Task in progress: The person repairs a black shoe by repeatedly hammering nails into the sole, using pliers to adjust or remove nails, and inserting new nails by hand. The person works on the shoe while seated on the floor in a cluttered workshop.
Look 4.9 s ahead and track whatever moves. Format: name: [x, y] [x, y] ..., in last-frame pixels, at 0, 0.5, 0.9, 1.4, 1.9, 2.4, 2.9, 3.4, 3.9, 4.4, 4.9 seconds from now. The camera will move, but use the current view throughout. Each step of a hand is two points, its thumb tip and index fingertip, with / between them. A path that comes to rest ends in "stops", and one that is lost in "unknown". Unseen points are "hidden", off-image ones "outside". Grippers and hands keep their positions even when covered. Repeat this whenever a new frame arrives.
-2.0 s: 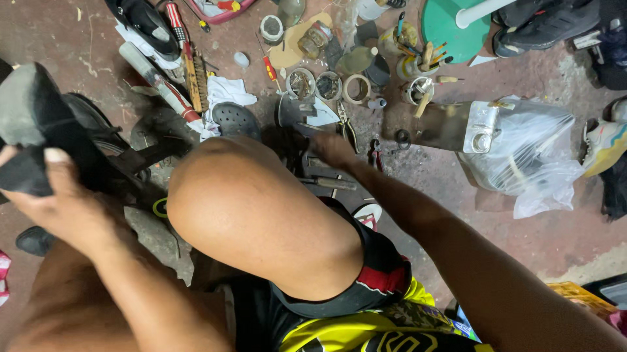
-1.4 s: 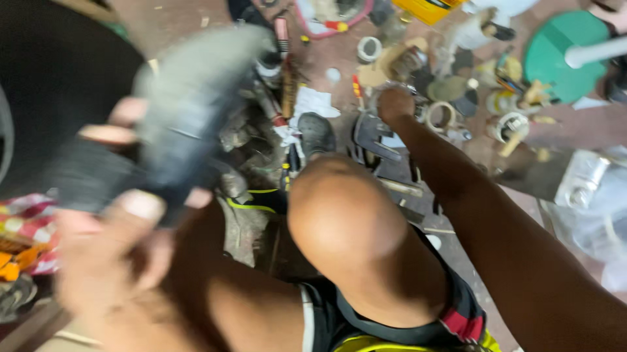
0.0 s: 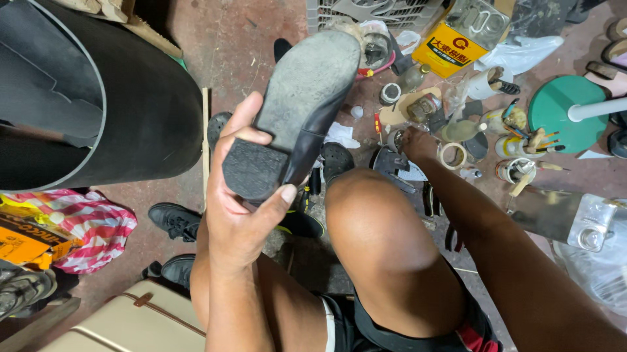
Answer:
black heeled shoe with worn grey sole: [292, 117] [316, 104] [321, 107] [321, 170] [315, 257] [319, 242] [315, 229] [318, 220] [318, 220] [317, 225] [312, 230]
left hand: [291, 190]/[266, 147] [327, 187]/[298, 167] [324, 194]/[298, 170] [330, 252]/[298, 212] [344, 312]/[326, 286] [358, 324]/[352, 283] [347, 329]/[335, 284] stops
right hand: [402, 137]/[407, 139] [401, 141]/[404, 139] [406, 143]/[406, 143] [440, 195]/[438, 194] [425, 282]/[425, 278] [400, 299]/[390, 291] [364, 329]/[353, 310] [364, 327]/[350, 314] [365, 327]/[351, 318] [362, 321]/[347, 318] [359, 324]/[347, 326]

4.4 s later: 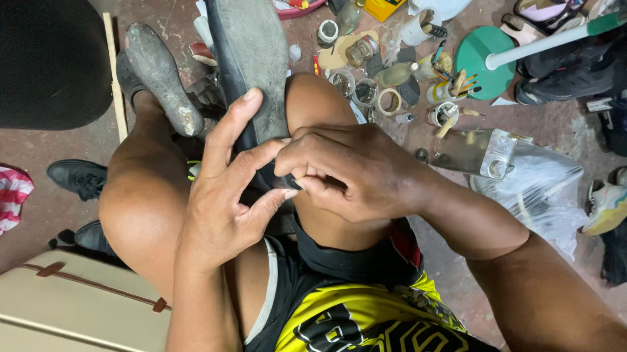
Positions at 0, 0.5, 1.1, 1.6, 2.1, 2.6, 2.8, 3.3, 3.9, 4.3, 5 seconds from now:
black heeled shoe with worn grey sole: [255, 80] [249, 82] [224, 82] [168, 49] [158, 42] [152, 41] [159, 46] [173, 103] [183, 117] [188, 133] [190, 135]
left hand: [292, 191]/[281, 145] [289, 192]/[280, 142] [281, 178]/[252, 130] [190, 65]/[161, 18] [150, 38]/[139, 15] [137, 31]/[128, 6] [147, 36]/[134, 15] [182, 102]/[163, 79] [176, 136]/[143, 104] [168, 128]/[159, 118] [214, 139]/[169, 126]
right hand: [306, 180]/[289, 167] [302, 178]/[289, 169] [277, 164]/[260, 147] [157, 23]/[136, 6] [140, 20]/[139, 13] [128, 28]/[117, 16] [127, 29]/[112, 17] [156, 78]/[137, 75] [173, 105]/[155, 106] [171, 123]/[158, 124] [176, 127]/[162, 126]

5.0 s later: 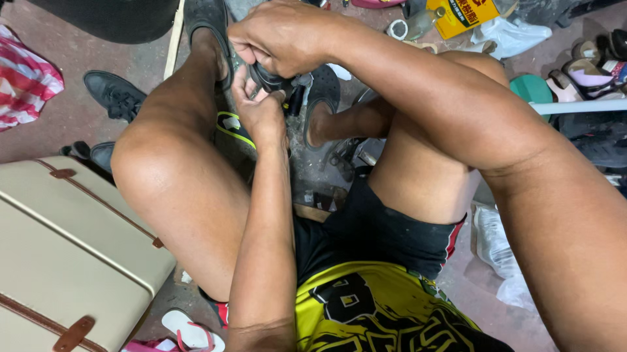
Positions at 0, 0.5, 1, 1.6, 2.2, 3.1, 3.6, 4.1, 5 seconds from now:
black heeled shoe with worn grey sole: [266, 77] [254, 72] [266, 82] [270, 82] [275, 83] [281, 87] [276, 82] [281, 80] [283, 82]
left hand: [280, 93]/[243, 64] [245, 84]/[222, 72] [285, 93]/[253, 62] [267, 81]/[249, 65] [298, 75]/[255, 64] [303, 80]/[259, 62] [275, 92]/[244, 69] [273, 90]/[250, 69] [273, 81]/[266, 78]
right hand: [265, 60]/[255, 54] [256, 61]/[243, 51] [258, 72]/[252, 58] [260, 89]/[247, 71] [271, 73]/[261, 62] [268, 75]/[256, 64] [264, 74]/[267, 64] [269, 75]/[268, 67] [282, 73]/[272, 71]

